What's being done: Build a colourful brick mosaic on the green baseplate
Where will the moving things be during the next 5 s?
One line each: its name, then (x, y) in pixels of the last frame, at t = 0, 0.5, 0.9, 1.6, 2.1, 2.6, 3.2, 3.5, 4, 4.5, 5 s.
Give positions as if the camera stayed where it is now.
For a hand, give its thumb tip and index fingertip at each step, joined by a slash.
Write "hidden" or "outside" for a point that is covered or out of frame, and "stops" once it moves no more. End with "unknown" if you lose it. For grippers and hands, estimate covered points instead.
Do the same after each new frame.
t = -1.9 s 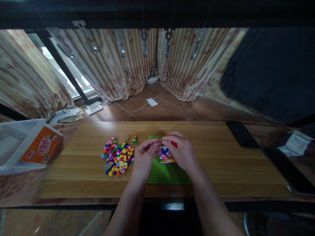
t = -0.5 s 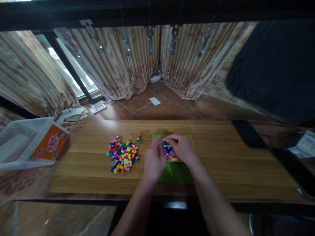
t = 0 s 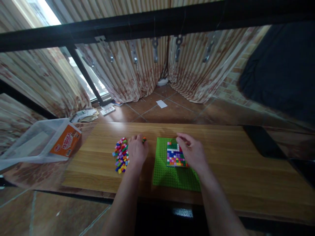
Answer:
orange brick: hidden hidden hidden (153, 143) (167, 145) (177, 141) (172, 143) stops
left hand: (145, 141)/(143, 136) (145, 144)/(148, 144) (144, 148)/(147, 147) (152, 145)/(152, 143) (167, 148)/(166, 144) (164, 147)/(164, 145) (166, 151)/(171, 145) (167, 152)/(171, 143) (167, 152)/(172, 145) (164, 146)/(164, 141) (168, 147)/(165, 137)
right hand: (178, 138)/(175, 135) (179, 138)/(175, 137) (179, 139)/(175, 137) (178, 140)/(172, 138) (167, 147)/(163, 145) (180, 142)/(173, 142) (175, 143)/(169, 133) (175, 143)/(169, 132) (174, 143)/(168, 134) (178, 140)/(175, 134) (170, 147)/(166, 149)

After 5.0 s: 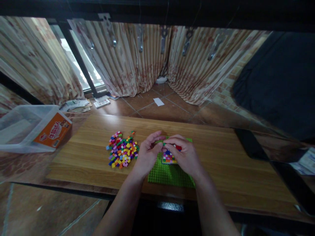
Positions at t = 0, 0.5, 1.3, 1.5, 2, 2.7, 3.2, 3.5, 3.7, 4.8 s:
green brick: (162, 142) (171, 140) stops
green brick: hidden hidden hidden hidden hidden (159, 142) (167, 142) (177, 141) (173, 141) (171, 143)
left hand: (165, 144)/(163, 134) (160, 148)/(166, 142) (161, 150)/(167, 142) (159, 150)/(165, 143) (135, 151)/(139, 148) (160, 145)/(161, 143) (169, 143)/(168, 145) (160, 141)/(160, 141) (160, 144)/(162, 142) (154, 147)/(159, 142)
right hand: (167, 144)/(163, 145) (174, 140)/(170, 142) (172, 141)/(169, 143) (172, 141)/(169, 143) (181, 137)/(177, 134) (171, 144)/(168, 141) (168, 144)/(165, 144) (179, 141)/(175, 141) (176, 141)/(171, 142) (172, 144)/(171, 139)

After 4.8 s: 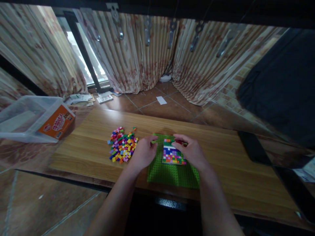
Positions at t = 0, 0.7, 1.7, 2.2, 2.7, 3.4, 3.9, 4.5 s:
left hand: (155, 144)/(160, 139) (134, 153)/(140, 153) (160, 144)/(163, 147) (164, 142)/(167, 144) (165, 143)/(167, 143) (166, 143)/(168, 142) (134, 140)/(137, 137) (136, 141)/(141, 142)
right hand: (173, 142)/(172, 137) (180, 137)/(177, 135) (178, 137)/(174, 136) (177, 138)/(172, 137) (171, 138)/(167, 138) (167, 139)/(165, 140) (178, 134)/(174, 136) (175, 136)/(172, 137)

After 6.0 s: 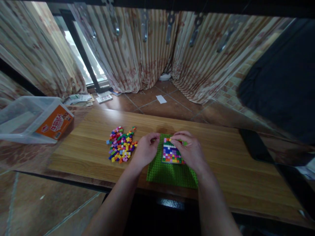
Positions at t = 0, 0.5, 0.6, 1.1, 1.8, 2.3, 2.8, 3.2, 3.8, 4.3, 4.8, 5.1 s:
white brick: hidden hidden hidden (143, 142) (143, 142) (144, 140) (158, 138) (172, 136) hidden hidden hidden hidden
left hand: (159, 140)/(163, 139) (163, 140)/(168, 141) (164, 140)/(169, 141) (164, 140)/(170, 141) (136, 144)/(141, 142) (143, 141)/(145, 144) (168, 142)/(171, 144) (170, 143)/(172, 143) (169, 142)/(172, 139) (167, 143)/(173, 134) (165, 142)/(171, 133) (167, 141)/(170, 132)
right hand: (172, 140)/(169, 140) (167, 140)/(167, 139) (167, 140)/(167, 137) (166, 141)/(166, 140) (178, 133)/(175, 134) (176, 133)/(173, 135) (177, 134)/(173, 134) (174, 137)/(170, 137) (172, 141)/(168, 138) (171, 138)/(167, 137) (169, 139)/(167, 137) (168, 139)/(166, 138)

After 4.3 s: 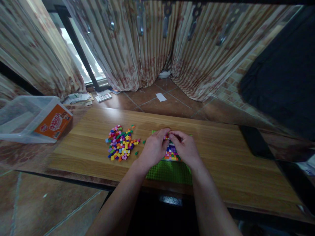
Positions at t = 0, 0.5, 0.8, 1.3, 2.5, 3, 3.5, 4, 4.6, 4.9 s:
green brick: (144, 142) (144, 142) (144, 142) (144, 142) (158, 132) (169, 135) (173, 139) stops
left hand: (166, 141)/(172, 132) (165, 140)/(170, 131) (166, 139)/(169, 130) (165, 140)/(169, 130) (158, 134)/(158, 131) (169, 139)/(171, 132) (159, 135)/(162, 131) (165, 138)/(170, 137) (165, 141)/(170, 137) (164, 141)/(170, 137)
right hand: (170, 135)/(166, 135) (169, 136)/(166, 135) (168, 137)/(165, 136) (168, 137)/(165, 136) (174, 133)/(171, 132) (171, 136)/(168, 136) (175, 140)/(172, 141) (172, 140)/(168, 142) (174, 140)/(169, 140) (173, 139)/(171, 138)

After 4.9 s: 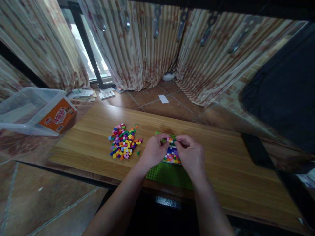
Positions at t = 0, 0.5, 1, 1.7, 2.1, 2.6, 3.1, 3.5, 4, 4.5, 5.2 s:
green brick: (138, 153) (138, 153) (138, 153) (138, 153) (138, 153) (138, 153) (138, 153) (138, 153) hidden hidden (174, 143)
left hand: (167, 143)/(173, 139) (167, 142)/(173, 140) (168, 143)/(174, 137) (169, 145)/(176, 142) (170, 145)/(176, 143) (169, 140)/(175, 141) (171, 140)/(176, 141) (134, 118)/(136, 119) (113, 121)/(114, 121) (110, 120)/(111, 120) (154, 131)/(153, 129)
right hand: (176, 141)/(174, 140) (176, 141)/(176, 138) (184, 137)/(181, 136) (173, 139)/(172, 140) (173, 138)/(172, 140) (176, 137)/(172, 141) (175, 138)/(172, 141) (161, 147)/(156, 147) (139, 154)/(136, 156) (140, 156)/(133, 158) (177, 143)/(172, 142)

